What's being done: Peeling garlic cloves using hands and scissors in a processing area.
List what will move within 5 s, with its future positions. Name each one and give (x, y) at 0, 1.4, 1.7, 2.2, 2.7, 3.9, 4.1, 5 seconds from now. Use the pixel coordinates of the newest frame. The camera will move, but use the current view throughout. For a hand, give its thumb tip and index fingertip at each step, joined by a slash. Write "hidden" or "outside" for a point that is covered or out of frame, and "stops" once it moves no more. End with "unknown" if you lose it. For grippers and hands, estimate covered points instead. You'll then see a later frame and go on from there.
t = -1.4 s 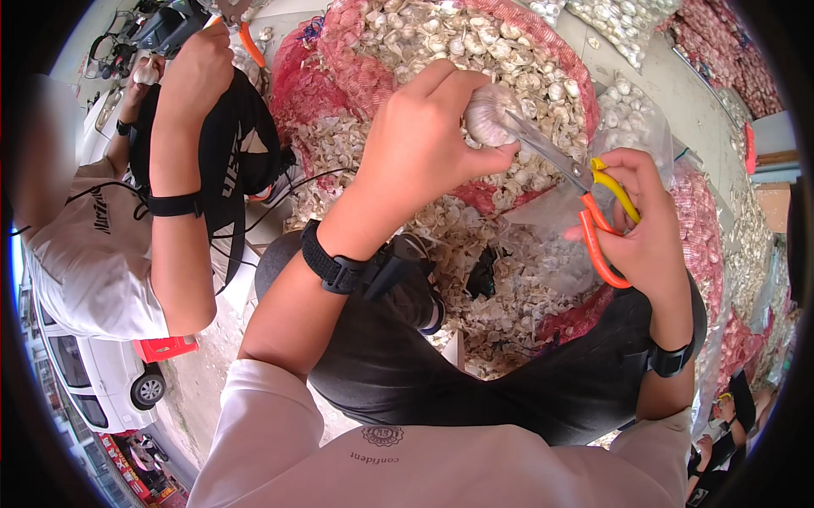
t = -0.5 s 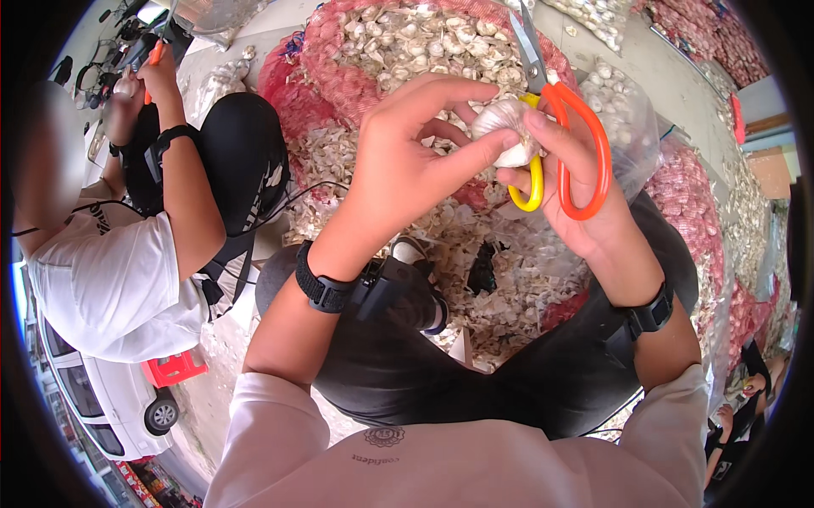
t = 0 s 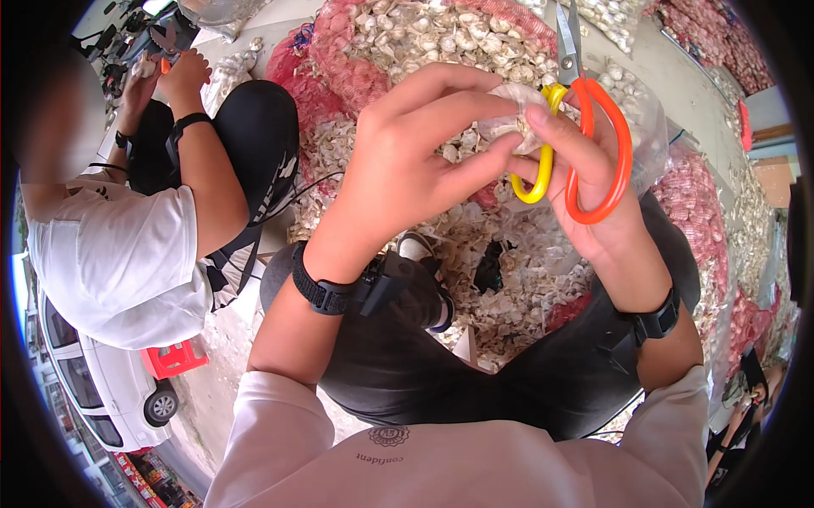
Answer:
white garlic bulb: (515, 118) (521, 128) (517, 130) (516, 126) (516, 127) (518, 128) (532, 133) (573, 173)
scissors with orange and yellow handles: (571, 91) (578, 97) (572, 97) (571, 90) (569, 90) (576, 89) (588, 96) (607, 132)
left hand: (498, 138)/(508, 104) (486, 143)/(492, 132) (481, 136)/(482, 132) (480, 132)/(484, 119) (476, 134)/(484, 122) (475, 137)/(490, 109) (482, 142)/(499, 114) (509, 180)/(536, 175)
right hand: (541, 111)/(539, 96) (535, 121)/(538, 98) (529, 123)/(536, 102) (532, 120)/(535, 96) (528, 117)/(535, 99) (546, 110)/(538, 88) (555, 114)/(544, 92) (600, 146)/(576, 132)

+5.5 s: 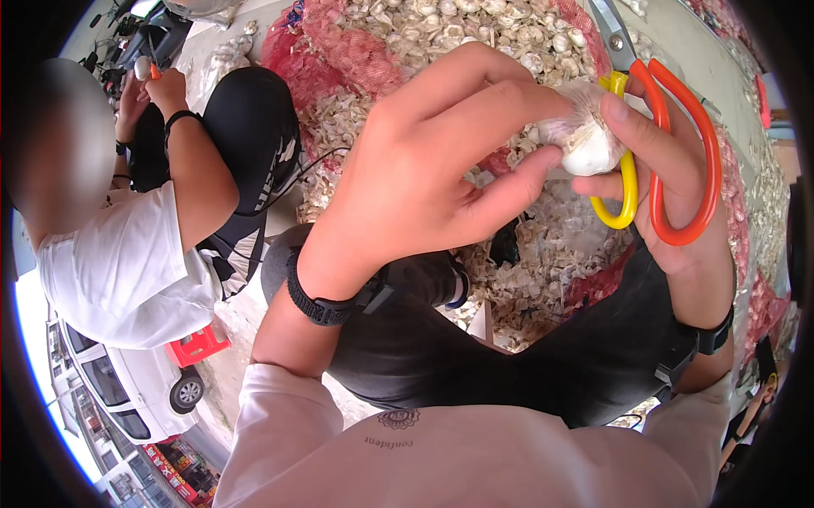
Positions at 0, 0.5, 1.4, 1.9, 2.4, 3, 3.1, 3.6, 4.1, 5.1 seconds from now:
white garlic bulb: (584, 128) (569, 117) (624, 166) (647, 176) (616, 176) (544, 141) (543, 142) (580, 166) (574, 151) (553, 95)
scissors with orange and yellow handles: (632, 76) (622, 62) (667, 117) (683, 135) (664, 123) (571, 68) (570, 66) (619, 100) (620, 86) (607, 46)
left hand: (520, 150)/(551, 114) (525, 144)/(538, 102) (569, 165)/(597, 134) (605, 176)/(627, 151) (581, 173)/(614, 133) (505, 137)/(534, 107) (504, 132)/(533, 104) (536, 153)/(569, 128) (526, 127)/(521, 115) (498, 80)/(512, 70)
right hand: (619, 92)/(592, 77) (608, 80)/(580, 68) (656, 135)/(625, 114) (681, 149)/(646, 132) (651, 148)/(625, 123) (540, 119)/(555, 75) (540, 116)/(555, 72) (596, 146)/(594, 106) (594, 131)/(589, 85) (594, 57)/(562, 52)

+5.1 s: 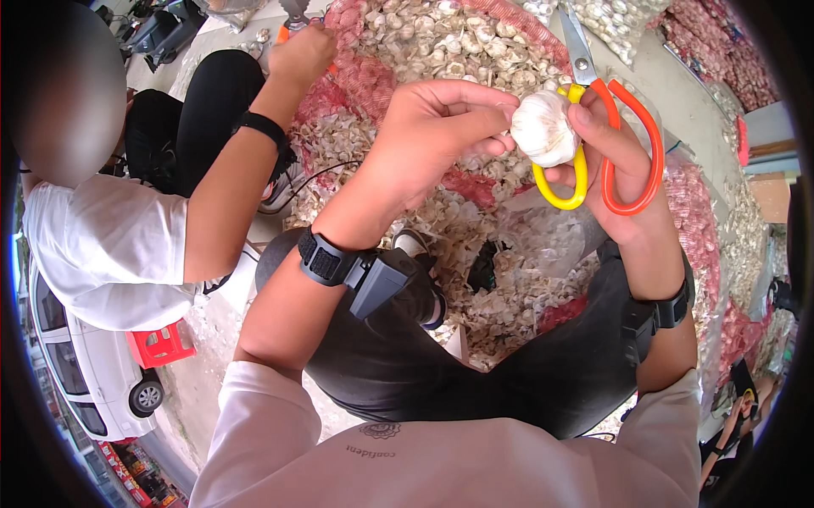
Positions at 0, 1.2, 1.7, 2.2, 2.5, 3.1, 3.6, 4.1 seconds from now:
white garlic bulb: (544, 128) (562, 136) (530, 131) (541, 145) (547, 145) (525, 114) (517, 138) (539, 157)
scissors with orange and yellow handles: (590, 91) (590, 118) (561, 109) (572, 120) (590, 111) (585, 90) (560, 95) (576, 114)
left hand: (502, 113)/(513, 106) (582, 315)/(589, 248) (587, 280)/(582, 240) (557, 289)/(553, 260) (511, 151)/(511, 115) (512, 128)/(506, 83) (484, 146)/(500, 106) (496, 159)/(523, 122)
right hand: (579, 100)/(554, 95) (586, 109)/(557, 113) (554, 100)/(527, 117) (565, 118)/(539, 133) (575, 123)/(562, 114) (558, 108)/(559, 92) (531, 122)/(542, 99) (553, 137)/(553, 126)

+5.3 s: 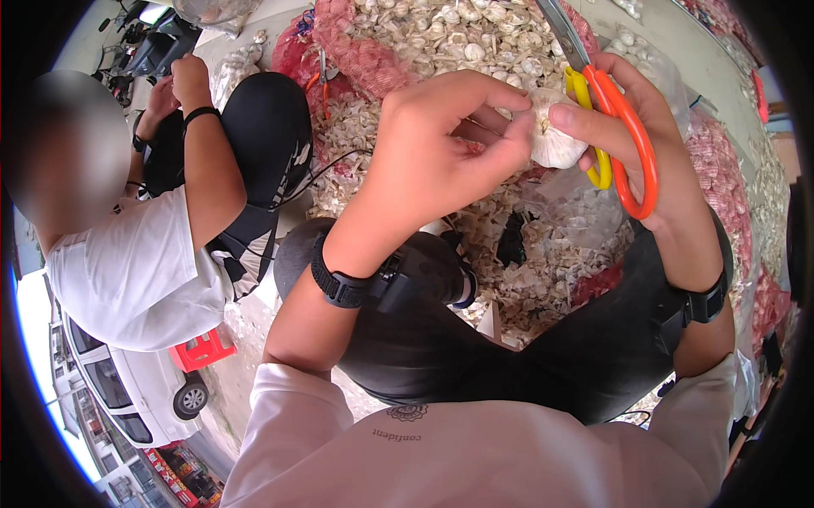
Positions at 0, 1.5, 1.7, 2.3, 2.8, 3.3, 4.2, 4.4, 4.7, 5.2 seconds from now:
white garlic bulb: (553, 128) (520, 104) (540, 102) (583, 127) (554, 99) (563, 97) (561, 79) (544, 82) (551, 88) (519, 91)
scissors with orange and yellow handles: (586, 76) (563, 58) (576, 55) (625, 78) (606, 59) (603, 63) (592, 61) (574, 63) (584, 64) (561, 65)
left hand: (518, 130)/(518, 105) (533, 145)/(488, 79) (529, 140)/(498, 84) (526, 145)/(526, 72) (537, 116)/(531, 65) (524, 118)/(524, 77) (532, 124)/(519, 68) (515, 108)/(508, 80) (514, 110)/(513, 97) (489, 111)/(488, 73)
right hand: (558, 111)/(569, 76) (545, 87)/(542, 79) (563, 71)/(562, 67) (606, 102)/(600, 89) (585, 92)/(577, 67) (596, 85)/(590, 79) (604, 80)/(574, 64) (585, 78)/(550, 65) (585, 80)/(546, 69) (541, 91)/(567, 67)

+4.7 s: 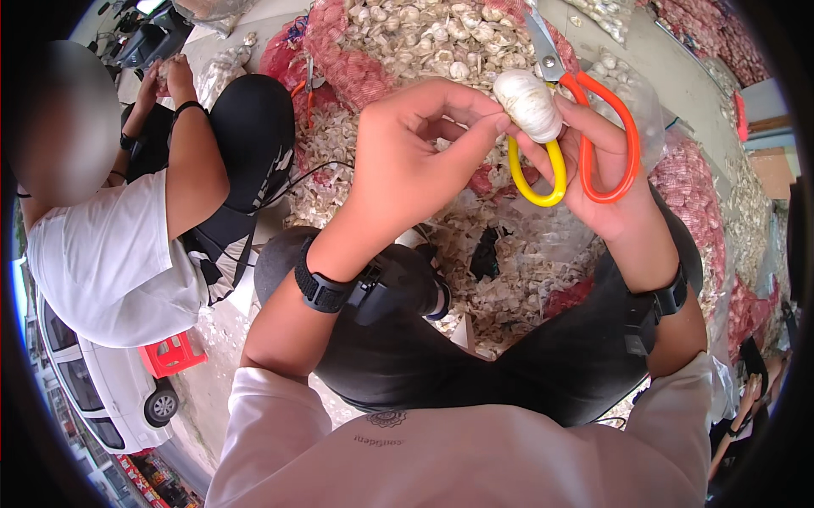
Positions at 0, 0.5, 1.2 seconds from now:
white garlic bulb: (528, 105) (496, 108) (498, 216)
scissors with orange and yellow handles: (560, 84) (537, 84) (641, 95)
left hand: (493, 125)/(492, 113) (466, 126)/(467, 90) (511, 219)/(506, 200)
right hand: (560, 98)/(524, 87) (517, 108)/(542, 86) (621, 78)/(613, 75)

